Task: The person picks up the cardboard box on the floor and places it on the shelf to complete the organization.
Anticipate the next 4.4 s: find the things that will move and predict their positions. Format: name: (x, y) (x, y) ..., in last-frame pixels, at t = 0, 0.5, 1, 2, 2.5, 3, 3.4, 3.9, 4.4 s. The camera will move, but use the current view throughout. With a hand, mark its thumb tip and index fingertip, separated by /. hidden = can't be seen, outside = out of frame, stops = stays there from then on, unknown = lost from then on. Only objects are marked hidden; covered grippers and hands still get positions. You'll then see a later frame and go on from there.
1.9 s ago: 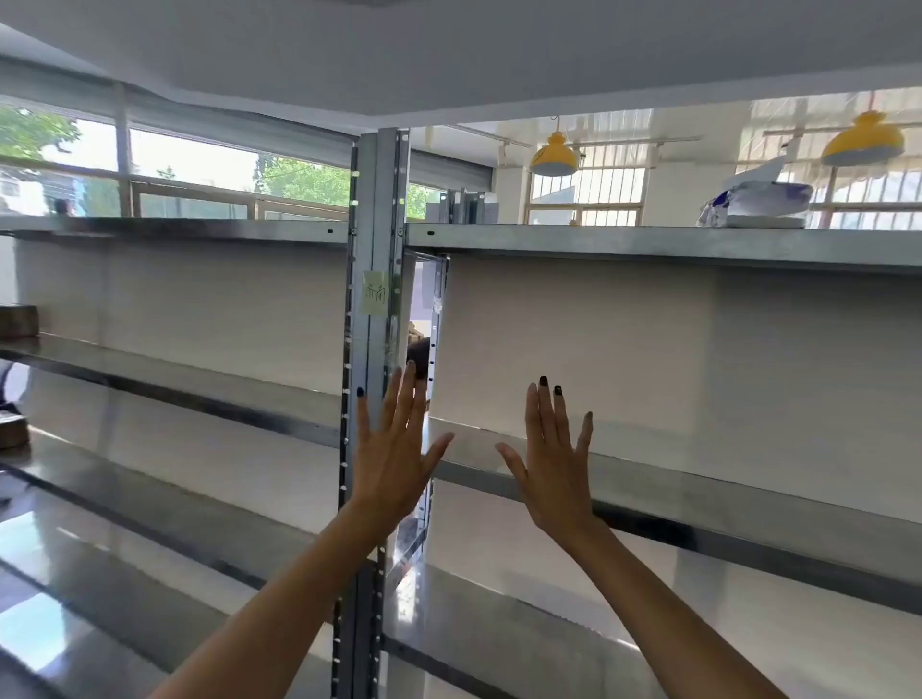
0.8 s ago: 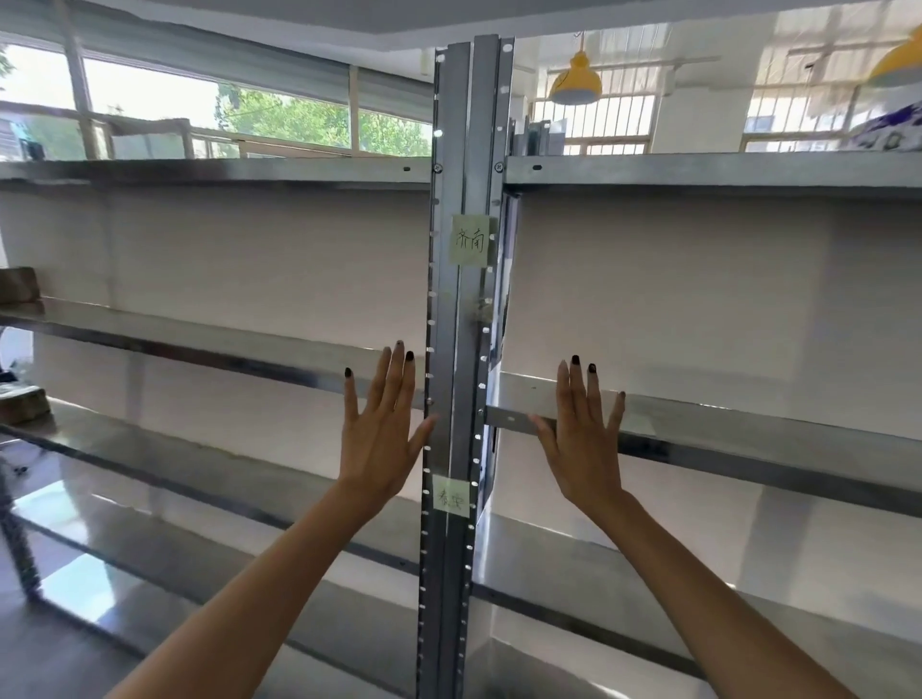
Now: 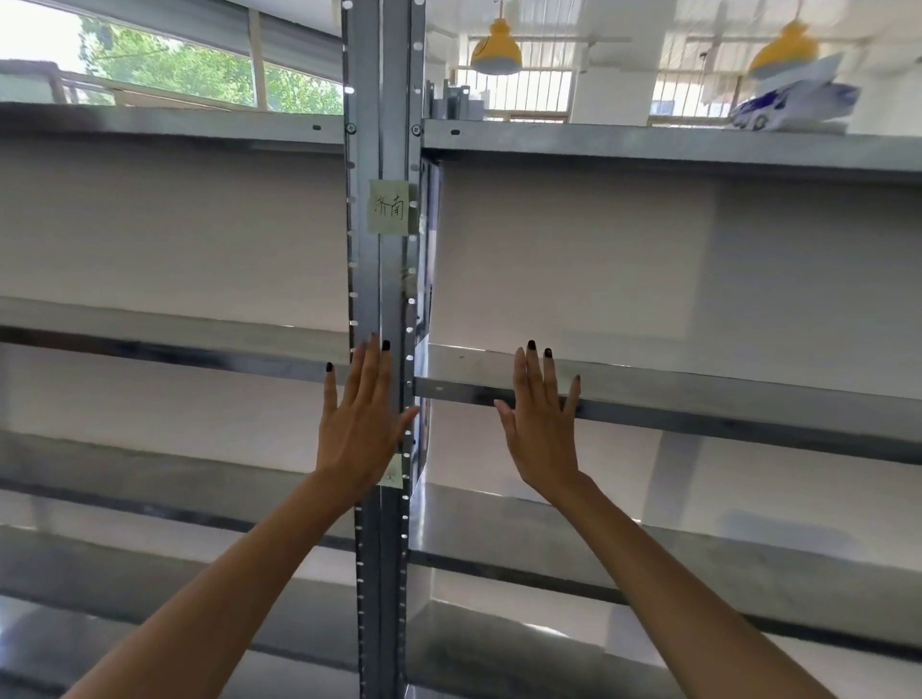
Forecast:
left hand: (419, 403)/(382, 345) (588, 414)/(556, 346) (823, 449)/(797, 381) outside outside outside outside outside outside
right hand: (497, 399)/(522, 354) (627, 417)/(657, 369) (911, 458)/outside outside outside unknown

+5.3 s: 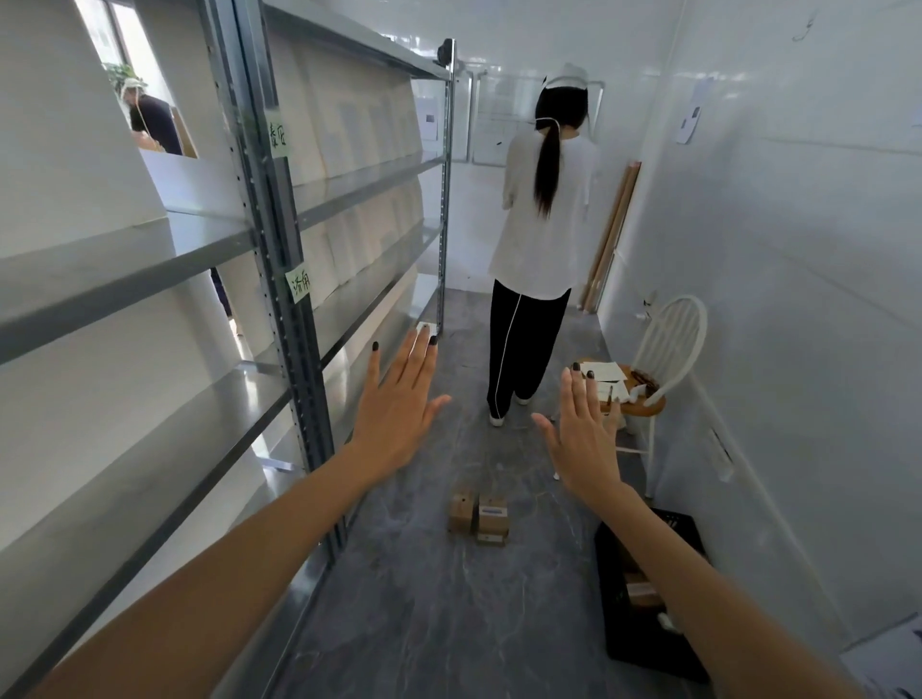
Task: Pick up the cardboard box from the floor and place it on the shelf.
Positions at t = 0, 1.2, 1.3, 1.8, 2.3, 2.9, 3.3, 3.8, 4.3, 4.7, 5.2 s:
small cardboard box with green label: (461, 512) (461, 512) (461, 512) (461, 512) (461, 512) (461, 512) (461, 512) (461, 512) (461, 512) (463, 511) (466, 486)
left hand: (448, 391)/(429, 339) (447, 355)/(436, 316) (462, 345)/(448, 308) (489, 344)/(476, 312) (478, 348)/(463, 323) (469, 338)/(461, 316) (471, 347)/(459, 332) (457, 379)/(445, 372) (430, 447)/(422, 445) (457, 495)/(447, 493) (453, 475)/(455, 474)
right hand: (538, 410)/(568, 371) (506, 377)/(530, 352) (514, 364)/(534, 340) (528, 363)/(545, 341) (517, 366)/(531, 350) (503, 356)/(516, 344) (506, 365)/(512, 355) (499, 396)/(503, 395) (479, 471)/(480, 474) (469, 504)/(470, 506) (472, 482)/(467, 477)

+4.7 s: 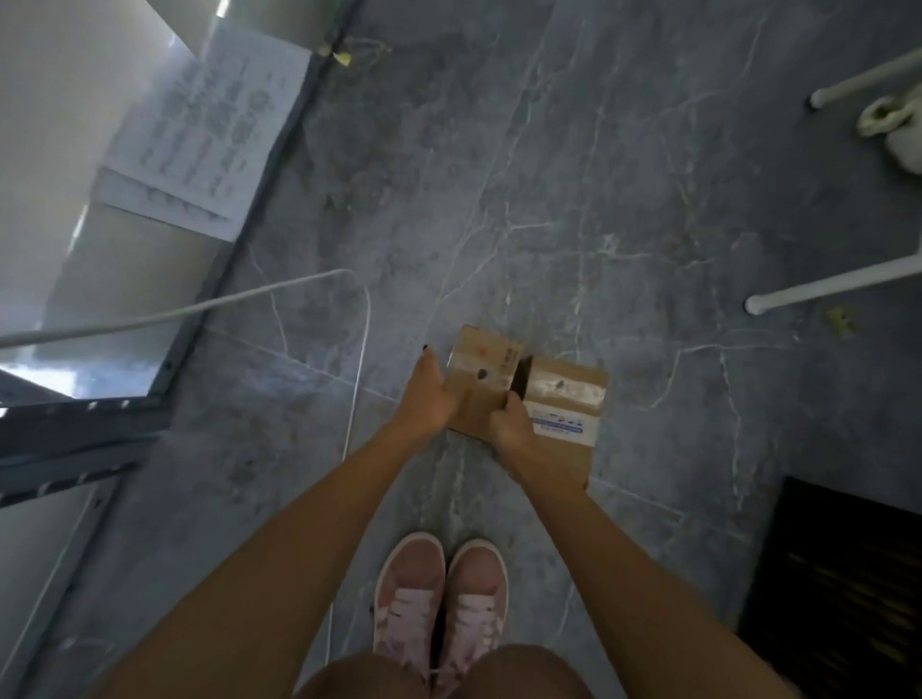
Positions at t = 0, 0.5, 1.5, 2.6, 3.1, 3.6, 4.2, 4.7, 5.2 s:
small cardboard box with green label: (480, 380) (502, 360) hidden hidden hidden hidden hidden hidden hidden
left hand: (465, 379)/(440, 346) (453, 368)/(465, 342) unknown
right hand: (495, 413)/(499, 395) (518, 431)/(507, 376) unknown

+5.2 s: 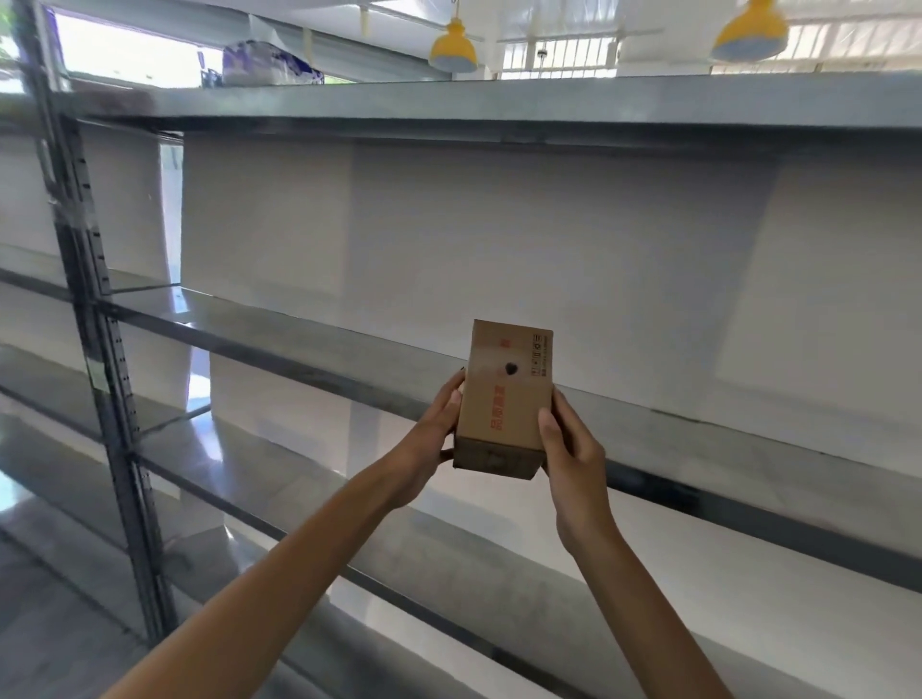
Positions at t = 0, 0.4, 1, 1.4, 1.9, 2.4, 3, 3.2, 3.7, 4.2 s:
small cardboard box with green label: (504, 398) (458, 367) (457, 345) (479, 338) (483, 347) (486, 355) (475, 328) stops
left hand: (462, 379)/(475, 363) (421, 359)/(448, 369) (424, 348)/(444, 358) (441, 345)/(452, 345) (438, 345)/(462, 351) (441, 343)/(470, 357) (435, 348)/(447, 338) (436, 339)/(451, 329) (457, 360)/(460, 312) (453, 324)/(452, 270)
right hand: (539, 407)/(545, 376) (485, 379)/(493, 351) (442, 369)/(505, 337) (455, 367)/(529, 333) (500, 383)/(540, 343) (456, 391)/(479, 346) (470, 376)/(502, 325) (468, 372)/(512, 319) (474, 370)/(531, 329) (460, 376)/(513, 355)

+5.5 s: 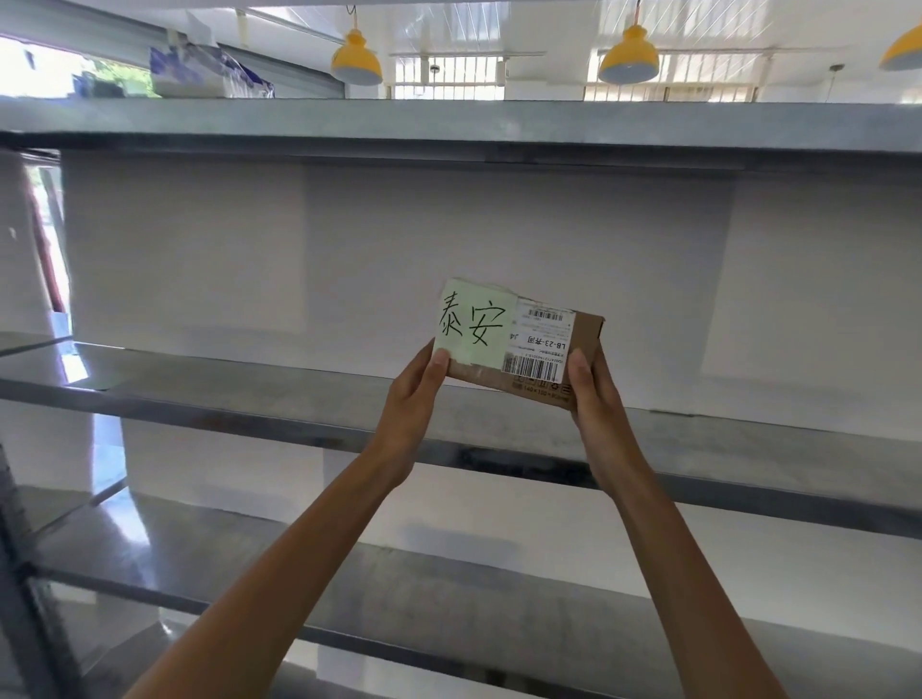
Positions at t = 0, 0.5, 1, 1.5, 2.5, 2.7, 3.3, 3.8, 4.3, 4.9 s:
small cardboard box with green label: (517, 343) (399, 353) (177, 389) outside outside outside outside (8, 307) outside outside
left hand: (446, 350)/(460, 336) (328, 372)/(333, 359) (90, 428)/(92, 419) outside outside outside outside outside outside outside
right hand: (574, 354)/(570, 323) (446, 361)/(445, 330) (233, 391)/(252, 352) (55, 405)/(90, 365) outside/(31, 323) (10, 340)/(44, 317) (63, 323)/(75, 304) (74, 316)/(88, 303) (39, 319)/(68, 305) outside

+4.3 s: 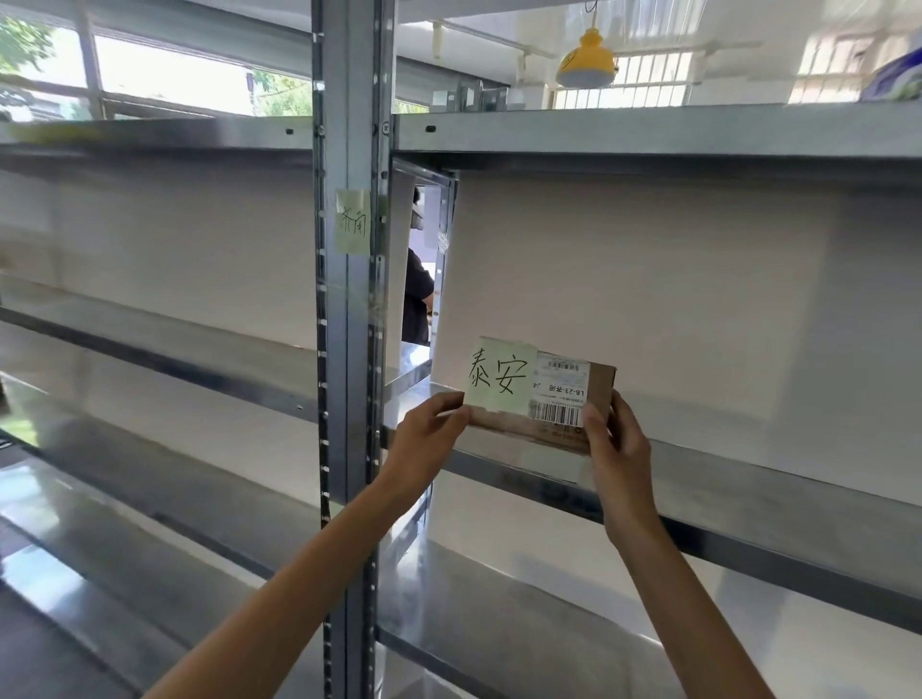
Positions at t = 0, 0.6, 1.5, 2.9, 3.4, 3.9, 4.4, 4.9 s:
small cardboard box with green label: (539, 393) (494, 398) (439, 522) (460, 572) (456, 571) (450, 575) (454, 588) (454, 588)
left hand: (465, 406)/(471, 397) (402, 414)/(424, 391) (353, 532)/(375, 506) (416, 559)/(425, 565) (419, 568)/(427, 564) (419, 571)/(419, 561) (446, 536)/(440, 505) (470, 530)/(477, 509)
right hand: (586, 403)/(591, 380) (557, 416)/(577, 380) (499, 548)/(518, 507) (493, 572)/(504, 586) (486, 596)/(497, 589) (482, 599)/(495, 591) (482, 546)/(509, 543) (494, 539)/(493, 540)

